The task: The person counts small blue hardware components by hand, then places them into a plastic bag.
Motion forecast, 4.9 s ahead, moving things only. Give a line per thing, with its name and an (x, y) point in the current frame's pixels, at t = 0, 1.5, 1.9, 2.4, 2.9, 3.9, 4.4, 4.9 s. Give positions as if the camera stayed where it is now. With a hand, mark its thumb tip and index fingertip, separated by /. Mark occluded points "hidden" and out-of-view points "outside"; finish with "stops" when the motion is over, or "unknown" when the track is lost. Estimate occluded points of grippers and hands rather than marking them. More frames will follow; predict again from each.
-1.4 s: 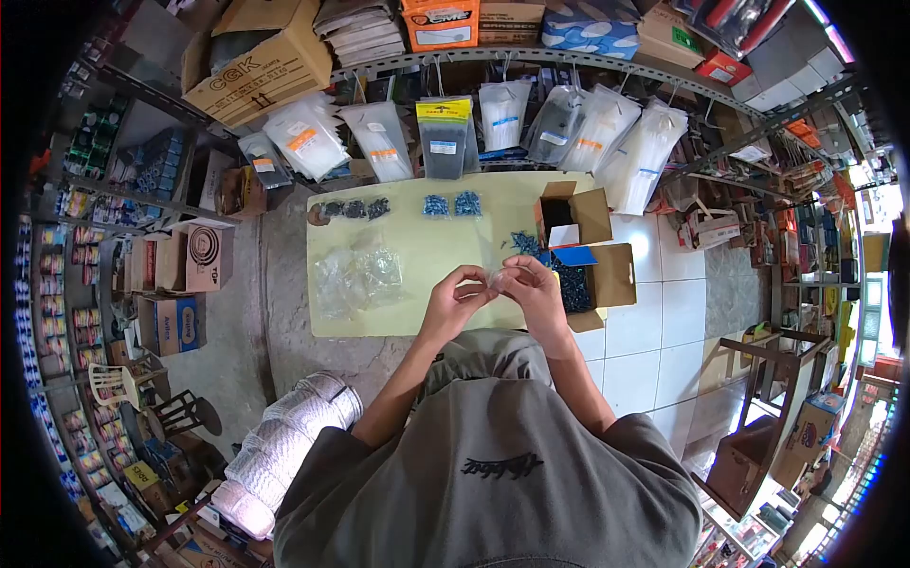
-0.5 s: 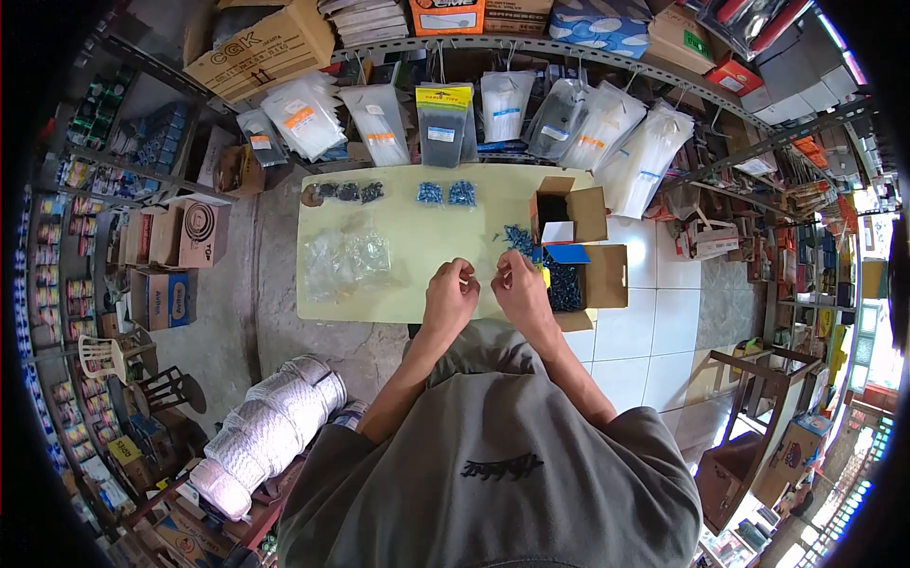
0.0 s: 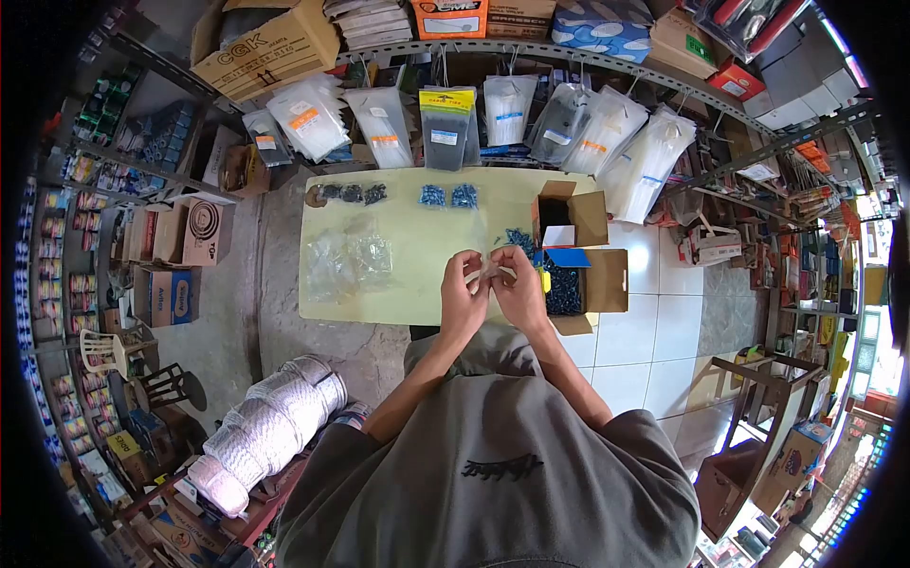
small clear plastic bag: (485, 273) (478, 279) (471, 279) (469, 277) (466, 276) (427, 288) (411, 289) (396, 281)
left hand: (485, 274)/(478, 258) (486, 297)/(474, 250) (474, 286)/(466, 247) (465, 288)/(466, 245) (471, 283)/(465, 254) (440, 281)/(426, 265) (425, 285)/(413, 268) (410, 277)/(400, 260)
right hand: (494, 276)/(496, 260) (486, 280)/(489, 264) (488, 276)/(498, 254) (476, 286)/(470, 261) (472, 289)/(466, 274) (497, 263)/(508, 232) (513, 245)/(505, 226) (512, 233)/(510, 223)

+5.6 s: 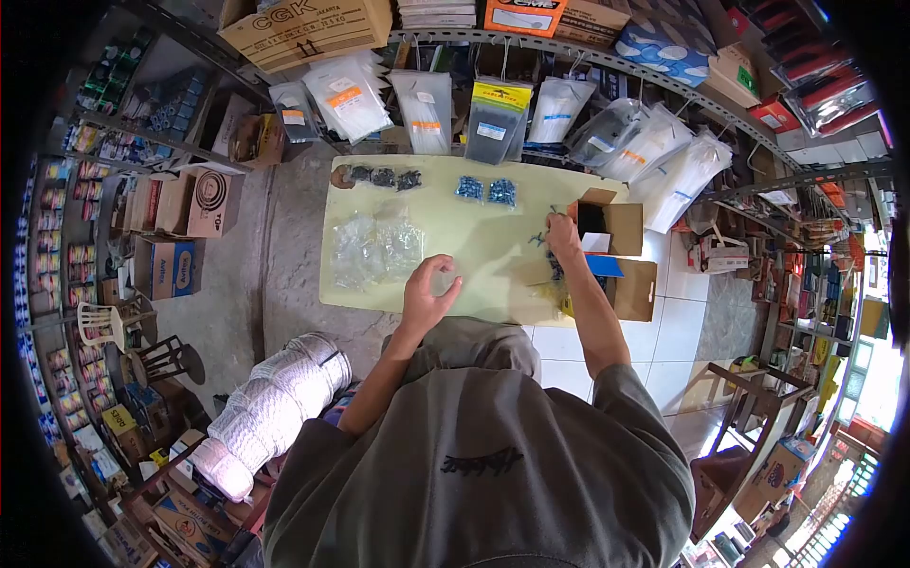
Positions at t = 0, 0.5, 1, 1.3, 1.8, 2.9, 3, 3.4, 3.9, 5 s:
small clear plastic bag: (444, 281) (445, 276) (471, 272) (476, 272) (479, 272) stops
handful of small blue screws: hidden (542, 222) (517, 245) (508, 261) (510, 261) (511, 267) hidden hidden hidden hidden
left hand: (458, 280)/(450, 260) (463, 274)/(455, 254) (483, 276)/(480, 252) (492, 278)/(488, 251) stops
right hand: (549, 230)/(548, 225) (551, 221)/(547, 216) (516, 242)/(502, 238) (494, 267)/(484, 258) (494, 265)/(484, 258) (496, 271)/(487, 261) (498, 267)/(486, 260) (493, 259)/(480, 255) (490, 258)/(481, 255) (499, 257)/(488, 251)

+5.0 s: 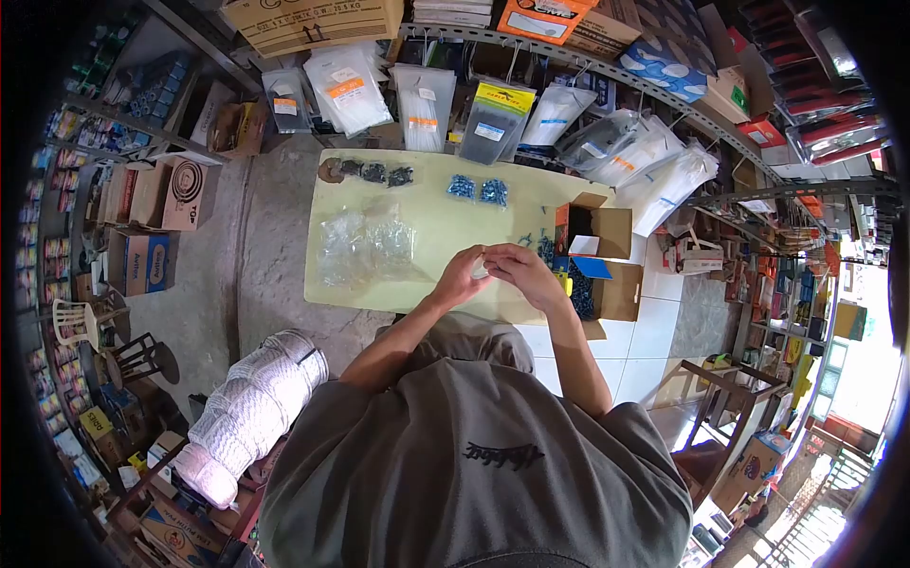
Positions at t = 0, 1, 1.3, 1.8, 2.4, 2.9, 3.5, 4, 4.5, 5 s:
small clear plastic bag: (479, 268) (481, 266) (481, 267) (454, 284) (468, 290) (469, 291) (506, 287) (524, 290) (506, 286) (488, 286)
left hand: (492, 274)/(491, 254) (491, 274)/(493, 251) (491, 272)/(493, 252) (472, 280)/(464, 265) (487, 286)/(478, 273) (487, 287)/(477, 273) (521, 288)/(513, 267) (541, 294)/(540, 266) (520, 287)/(517, 271) (501, 285)/(496, 269)
right hand: (499, 258)/(487, 253) (502, 257)/(490, 251) (504, 257)/(493, 250) (539, 215)/(538, 204) (529, 234)/(527, 225) (529, 233)/(527, 231) (540, 291)/(529, 280) (549, 297)/(540, 275) (528, 247)/(527, 234) (517, 246)/(517, 235)

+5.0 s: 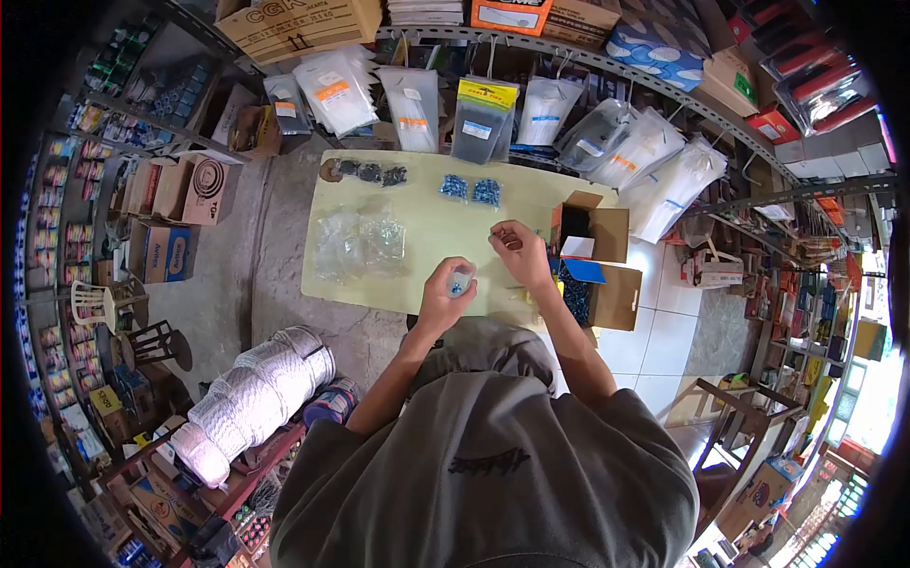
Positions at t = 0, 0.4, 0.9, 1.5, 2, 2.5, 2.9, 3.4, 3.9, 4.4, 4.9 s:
small clear plastic bag: (459, 283) (477, 278) (473, 269) (479, 278) (476, 277) (472, 277) stops
left hand: (474, 282)/(467, 265) (493, 283)/(486, 261) (475, 279)/(462, 260) (471, 274)/(467, 272) (468, 275)/(463, 273) (462, 275)/(460, 275) stops
right hand: (494, 243)/(495, 232) (489, 275)/(495, 258) (491, 270)/(488, 261) (518, 252)/(523, 235) (520, 241)/(520, 239) (481, 269)/(484, 259) (476, 279)/(476, 270) (533, 248)/(532, 236) (531, 235)/(529, 233) (476, 278)/(479, 270) (481, 278)/(483, 265)

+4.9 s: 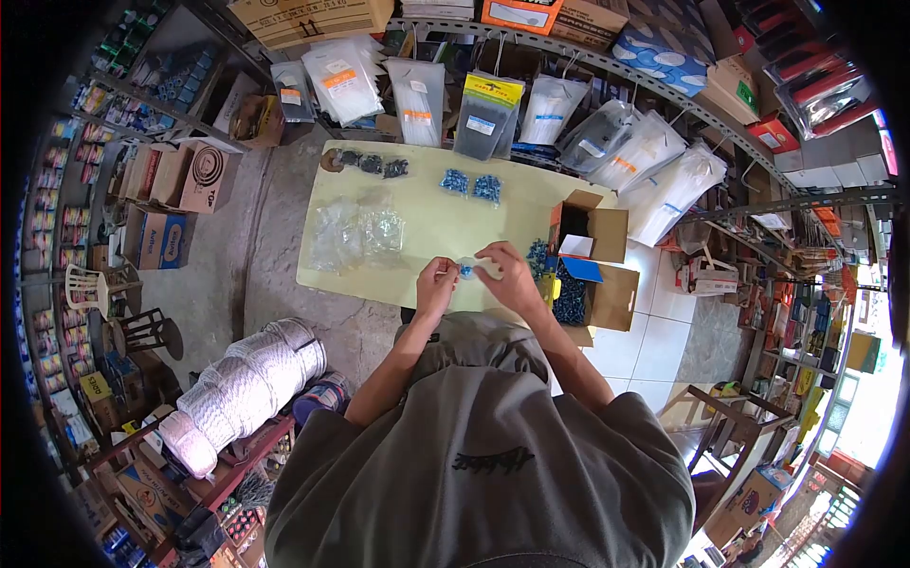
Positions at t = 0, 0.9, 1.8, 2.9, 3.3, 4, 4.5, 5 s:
right hand: (480, 271)/(482, 258) (530, 252)/(528, 251) (489, 256)/(490, 249) (495, 260)/(494, 247) (524, 248)/(524, 242) (481, 262)/(482, 255) (472, 270)/(471, 260) (528, 264)/(528, 254)

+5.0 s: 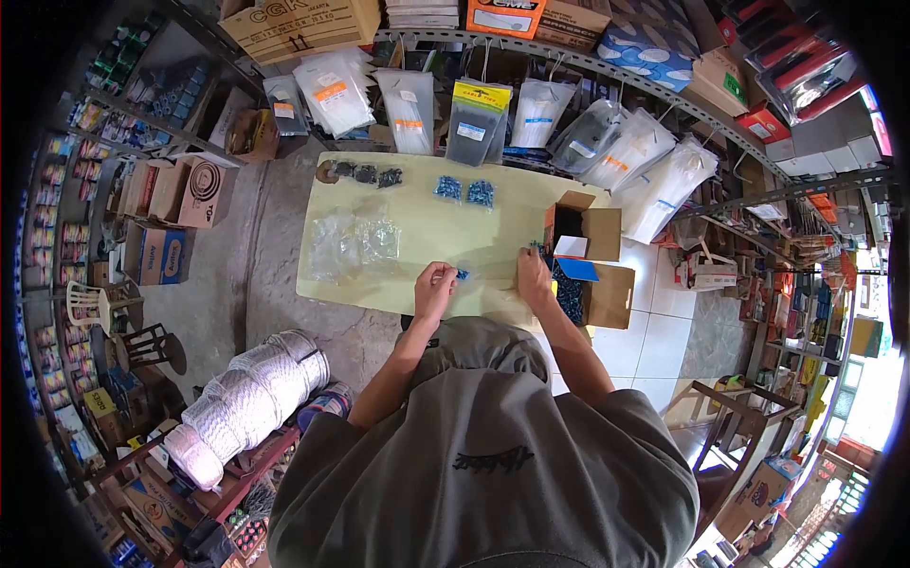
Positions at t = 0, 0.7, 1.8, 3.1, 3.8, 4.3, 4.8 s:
right hand: (524, 267)/(524, 257) (516, 253)/(515, 247) (472, 271)/(471, 254) (471, 265)/(469, 257) (473, 270)/(471, 254) (527, 248)/(531, 242) (525, 246)/(526, 244)

